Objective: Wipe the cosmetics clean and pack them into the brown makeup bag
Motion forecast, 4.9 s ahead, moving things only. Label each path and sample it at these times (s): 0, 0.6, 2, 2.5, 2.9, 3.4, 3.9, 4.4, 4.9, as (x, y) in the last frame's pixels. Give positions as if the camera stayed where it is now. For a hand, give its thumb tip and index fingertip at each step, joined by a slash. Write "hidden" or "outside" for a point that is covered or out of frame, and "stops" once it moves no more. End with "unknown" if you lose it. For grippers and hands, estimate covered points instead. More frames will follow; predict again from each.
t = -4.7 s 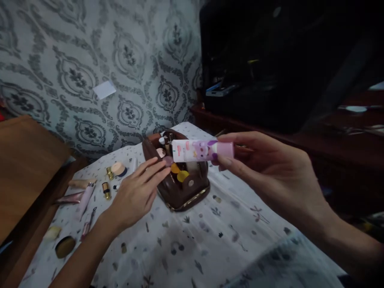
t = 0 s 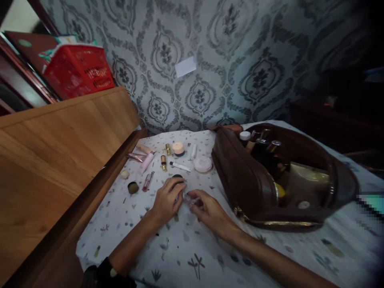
large pale pink tube with silver cap: (147, 162) (147, 162) (186, 189) (201, 224) (199, 229) (197, 231) (206, 214) (198, 212) (193, 211)
blue wiping cloth: hidden hidden (184, 207) (185, 202) (170, 206) (163, 215) (171, 202) stops
left hand: (180, 191)/(189, 187) (168, 185)/(175, 181) (197, 195)/(193, 191) (191, 198)/(192, 193) (181, 189)/(179, 199) (181, 191)/(178, 202) (177, 185)/(183, 187) (174, 181)/(174, 192) (174, 182)/(172, 194)
right hand: (191, 203)/(187, 198) (191, 202)/(185, 198) (195, 185)/(187, 178) (187, 198)/(183, 200) (177, 218)/(180, 219) (182, 227)/(174, 220) (188, 201)/(189, 210) (187, 199)/(187, 211) (183, 207)/(183, 211)

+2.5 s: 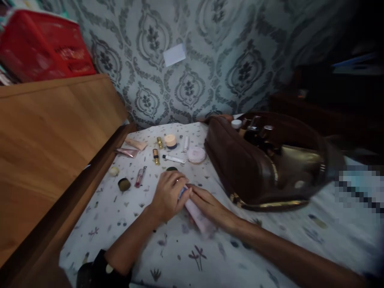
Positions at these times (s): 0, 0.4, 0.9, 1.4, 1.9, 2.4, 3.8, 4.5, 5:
large pale pink tube with silver cap: (197, 214) (197, 220) (196, 222) (203, 204) (194, 203) (189, 203) stops
blue wiping cloth: (182, 194) (166, 200) (160, 210) (167, 195) (166, 198) (165, 198) (173, 189) (166, 195) (171, 193)
left hand: (188, 189)/(189, 184) (177, 181)/(175, 192) (178, 183)/(175, 195) (173, 176)/(179, 179) (170, 173)/(169, 185) (169, 174)/(167, 187) (180, 180)/(172, 165) (169, 171)/(170, 182) (167, 175)/(167, 166)
right hand: (184, 189)/(179, 192) (176, 212)/(177, 212) (182, 220)/(171, 214) (187, 192)/(187, 201) (184, 191)/(184, 203) (181, 199)/(181, 203) (181, 191)/(176, 190) (178, 204)/(175, 200) (180, 196)/(175, 189)

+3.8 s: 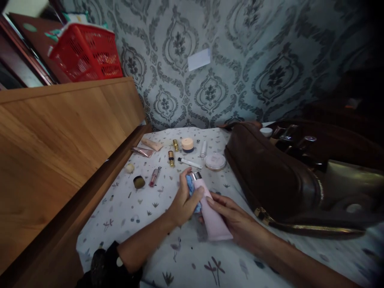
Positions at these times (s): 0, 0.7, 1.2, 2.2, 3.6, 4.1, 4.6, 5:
large pale pink tube with silver cap: (211, 210) (210, 215) (210, 213) (214, 188) (217, 191) (210, 187) (213, 197) (218, 218)
blue wiping cloth: (193, 193) (185, 198) (191, 197) (200, 211) (207, 204) (192, 205) (191, 199) (192, 203)
left hand: (201, 185)/(192, 169) (191, 173)/(189, 185) (190, 177)/(187, 169) (218, 204)/(212, 196) (218, 215)/(214, 182) (206, 189)/(204, 193) (195, 179)/(195, 179) (197, 182)/(200, 184)
right hand: (203, 197)/(196, 195) (200, 209)/(194, 205) (202, 201)/(195, 193) (217, 182)/(213, 176) (211, 190)/(210, 185) (217, 183)/(213, 182) (213, 186)/(209, 184) (204, 201)/(198, 195)

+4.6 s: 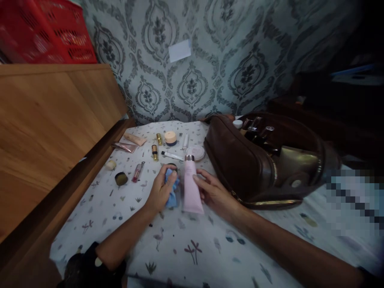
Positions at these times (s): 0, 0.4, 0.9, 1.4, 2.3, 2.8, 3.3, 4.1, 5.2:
large pale pink tube with silver cap: (191, 186) (195, 204) (191, 199) (191, 197) (186, 191) (188, 185) (196, 190) (197, 192) (202, 186)
blue wiping cloth: (172, 190) (173, 193) (165, 191) (165, 190) (170, 190) (183, 200) (184, 193) (166, 173) (120, 158)
metallic rose-gold tube: (125, 147) (125, 147) (125, 147) (125, 147) (125, 147) (125, 147) (125, 147) (125, 147) (123, 137)
left hand: (175, 170)/(176, 170) (177, 172)/(180, 175) (168, 165)/(170, 174) (170, 163)/(171, 173) (171, 166)/(174, 169) (187, 179)/(184, 168) (196, 179)/(183, 163) (172, 150)/(174, 159) (126, 142)/(124, 138)
right hand: (191, 175)/(189, 173) (183, 190)/(178, 185) (185, 187)/(178, 183) (186, 184)/(183, 195) (181, 199)/(181, 185) (186, 185)/(182, 177) (196, 172)/(185, 179) (189, 180)/(185, 172) (193, 178)/(191, 169)

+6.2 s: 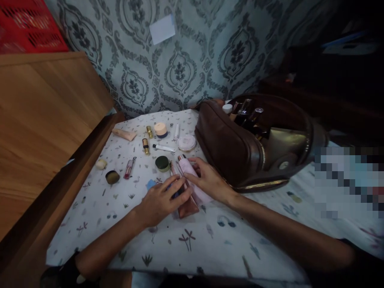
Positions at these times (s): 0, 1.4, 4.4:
blue wiping cloth: (151, 185) (152, 187) (236, 155)
metallic rose-gold tube: (184, 195) (186, 196) (199, 196)
left hand: (181, 196)/(190, 188) (179, 199)/(191, 191) (236, 150)/(271, 133)

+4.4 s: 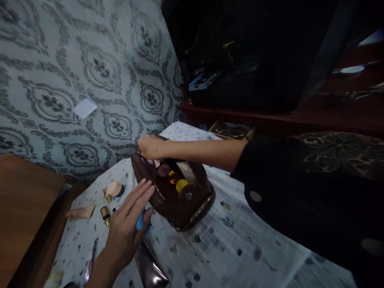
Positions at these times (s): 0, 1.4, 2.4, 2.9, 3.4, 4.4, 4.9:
blue wiping cloth: (140, 221) (139, 225) (127, 174) (127, 177) hidden hidden (107, 238)
left hand: (149, 208)/(156, 188) (144, 214)/(147, 193) (130, 167)/(138, 164) (130, 166)/(136, 163) (127, 202)/(147, 178) (124, 249)/(131, 236) (101, 217)/(99, 209)

